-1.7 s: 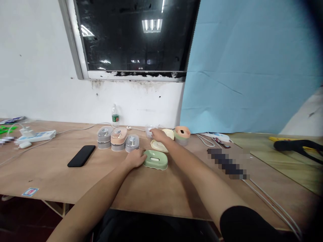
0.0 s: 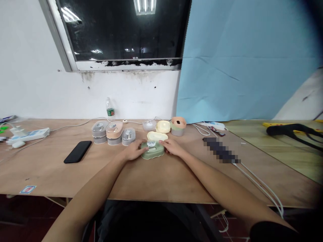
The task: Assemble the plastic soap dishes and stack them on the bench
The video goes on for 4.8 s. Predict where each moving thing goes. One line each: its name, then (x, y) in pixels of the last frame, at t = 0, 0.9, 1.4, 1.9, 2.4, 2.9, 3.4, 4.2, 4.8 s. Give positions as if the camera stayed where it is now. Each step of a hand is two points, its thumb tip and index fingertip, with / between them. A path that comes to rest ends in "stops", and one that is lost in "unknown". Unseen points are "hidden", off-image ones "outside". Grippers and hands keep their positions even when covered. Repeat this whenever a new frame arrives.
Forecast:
green soap dish body: (152, 151) (142, 130) (128, 132) stops
clear plastic lid: (152, 145) (141, 128) (128, 129) stops
cream soap dish tray: (157, 136) (157, 136) (157, 136) (157, 136) (157, 136) (156, 139) (159, 137) (156, 149) (156, 149)
left hand: (148, 149)/(148, 141) (141, 141)/(138, 127) (133, 137)/(126, 128) (136, 136)/(133, 128) (152, 157)/(152, 151) (149, 152)/(151, 142) (149, 149)/(148, 139) (151, 154)/(151, 149) (150, 153)/(151, 144)
right hand: (159, 141)/(165, 149) (161, 139)/(162, 147) (161, 142)/(162, 145) (179, 130)/(182, 123) (175, 131)/(177, 125) (164, 137)/(164, 137) (168, 132)/(167, 136) (181, 130)/(184, 123) (176, 130)/(182, 128)

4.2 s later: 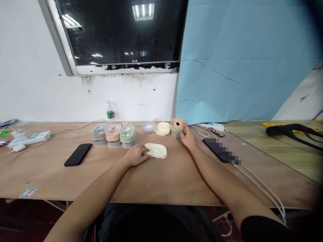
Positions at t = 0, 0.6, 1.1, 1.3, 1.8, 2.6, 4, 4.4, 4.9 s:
cream soap dish tray: (155, 151) (155, 151) (155, 157) stops
peach soap dish body: (178, 124) (178, 119) (151, 143) (155, 146) (156, 149) stops
clear plastic lid: (148, 126) (148, 126) (148, 126) (148, 126) (148, 126) (148, 126) (155, 139) (155, 144) (154, 145)
left hand: (151, 156)/(151, 151) (150, 155)/(151, 145) (145, 144)/(137, 129) (149, 147)/(146, 138) (146, 145)/(143, 141) (146, 147)/(145, 147) (146, 145)/(140, 134) (148, 148)/(145, 141) (150, 152)/(149, 142)
right hand: (180, 132)/(183, 124) (175, 131)/(181, 130) (162, 142)/(165, 146) (163, 139)/(169, 145) (165, 143)/(169, 149) (154, 132)/(154, 130) (164, 135)/(163, 131) (161, 137)/(161, 139) (160, 139)/(160, 143)

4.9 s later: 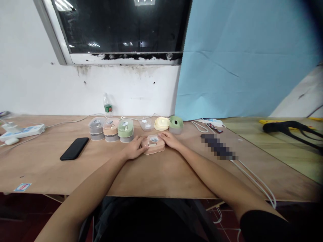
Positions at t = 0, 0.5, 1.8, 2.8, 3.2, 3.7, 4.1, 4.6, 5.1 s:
peach soap dish body: (153, 145) (153, 145) (151, 146) (151, 145) (152, 144) (148, 129) (95, 112) (93, 121) (93, 122)
clear plastic lid: (153, 141) (153, 140) (151, 141) (152, 140) (154, 139) (149, 128) (95, 107) (93, 117) (93, 117)
left hand: (148, 147)/(147, 137) (148, 152)/(148, 137) (146, 156)/(144, 139) (147, 154)/(145, 137) (148, 153)/(147, 136) (140, 139)/(140, 128) (101, 121)/(85, 112) (100, 124)/(81, 118) (114, 122)/(104, 115)
right hand: (159, 134)/(159, 138) (158, 138)/(158, 138) (157, 139)/(155, 136) (159, 135)/(158, 141) (160, 133)/(162, 140) (163, 131)/(160, 136) (157, 137)/(158, 140) (157, 138)/(157, 139) (171, 127)/(173, 122)

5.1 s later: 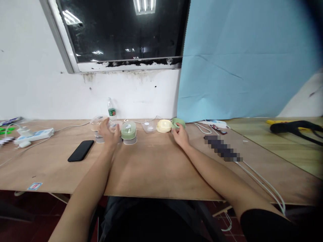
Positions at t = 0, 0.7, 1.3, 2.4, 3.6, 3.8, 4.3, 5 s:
cream soap dish tray: (164, 125) (164, 125) (164, 125) (156, 150) (151, 157) stops
green soap dish body: (178, 123) (176, 124) (178, 125) (178, 125) (159, 131) (157, 140) (153, 150) (153, 152)
left hand: (118, 125)/(109, 118) (149, 148)/(150, 144) (149, 149)/(150, 146) (147, 150)/(153, 149) (148, 143)/(141, 126) (146, 142)/(145, 131) (143, 147)/(145, 144) (143, 148)/(146, 146)
right hand: (173, 129)/(175, 124) (176, 130)/(176, 127) (167, 132)/(166, 129) (169, 133)/(171, 132) (168, 139)/(166, 136) (167, 137)/(162, 136) (158, 144)/(159, 147) (147, 130)/(148, 122)

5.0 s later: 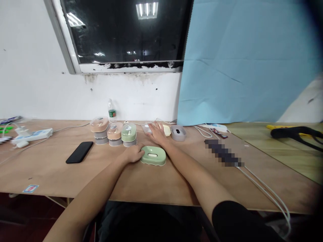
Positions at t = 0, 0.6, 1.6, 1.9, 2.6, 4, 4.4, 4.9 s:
green soap dish body: (153, 155) (153, 156) (153, 156) (152, 157) (155, 154) (155, 150) (153, 142) (157, 142)
clear plastic lid: (148, 128) (148, 131) (153, 145) (153, 150) (154, 149) (155, 145) (154, 139) (158, 139)
left hand: (143, 151)/(145, 148) (143, 151)/(146, 148) (146, 144)/(145, 137) (150, 154)/(148, 144) (150, 161)/(149, 143) (149, 157)/(150, 141) (146, 151)/(149, 138) (152, 155)/(153, 137)
right hand: (147, 133)/(148, 125) (151, 136)/(151, 135) (162, 140)/(159, 138) (159, 145)/(159, 149) (160, 145)/(160, 148) (162, 143)/(160, 144) (163, 141)/(160, 138) (166, 137)/(162, 139)

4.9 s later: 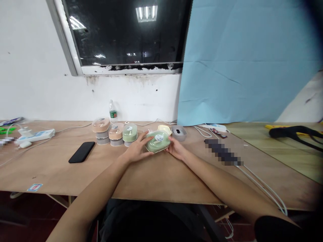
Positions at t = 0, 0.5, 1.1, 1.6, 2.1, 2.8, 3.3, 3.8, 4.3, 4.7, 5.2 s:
green soap dish body: (158, 141) (139, 123) (115, 125) stops
clear plastic lid: (158, 138) (139, 120) (115, 122) stops
cream soap dish tray: (165, 128) (165, 128) (165, 128) (165, 128) (165, 128) (164, 129) (164, 129) (159, 129) (152, 147) (151, 154) (152, 155)
left hand: (153, 154)/(154, 137) (139, 136)/(134, 124) (120, 131)/(112, 121) (121, 130)/(110, 122) (124, 129)/(115, 120) (155, 159)/(156, 152) (153, 159)/(154, 151) (151, 150)/(142, 132) (147, 147)/(146, 142) (145, 150)/(148, 148) (146, 151)/(148, 149)
right hand: (167, 137)/(163, 138) (168, 134)/(162, 137) (164, 138)/(162, 139) (163, 139)/(161, 140) (161, 141)/(161, 138) (163, 136)/(163, 132) (166, 136)/(165, 136) (162, 138)/(161, 139) (159, 138)/(162, 144) (168, 133)/(169, 133) (175, 131)/(174, 131)

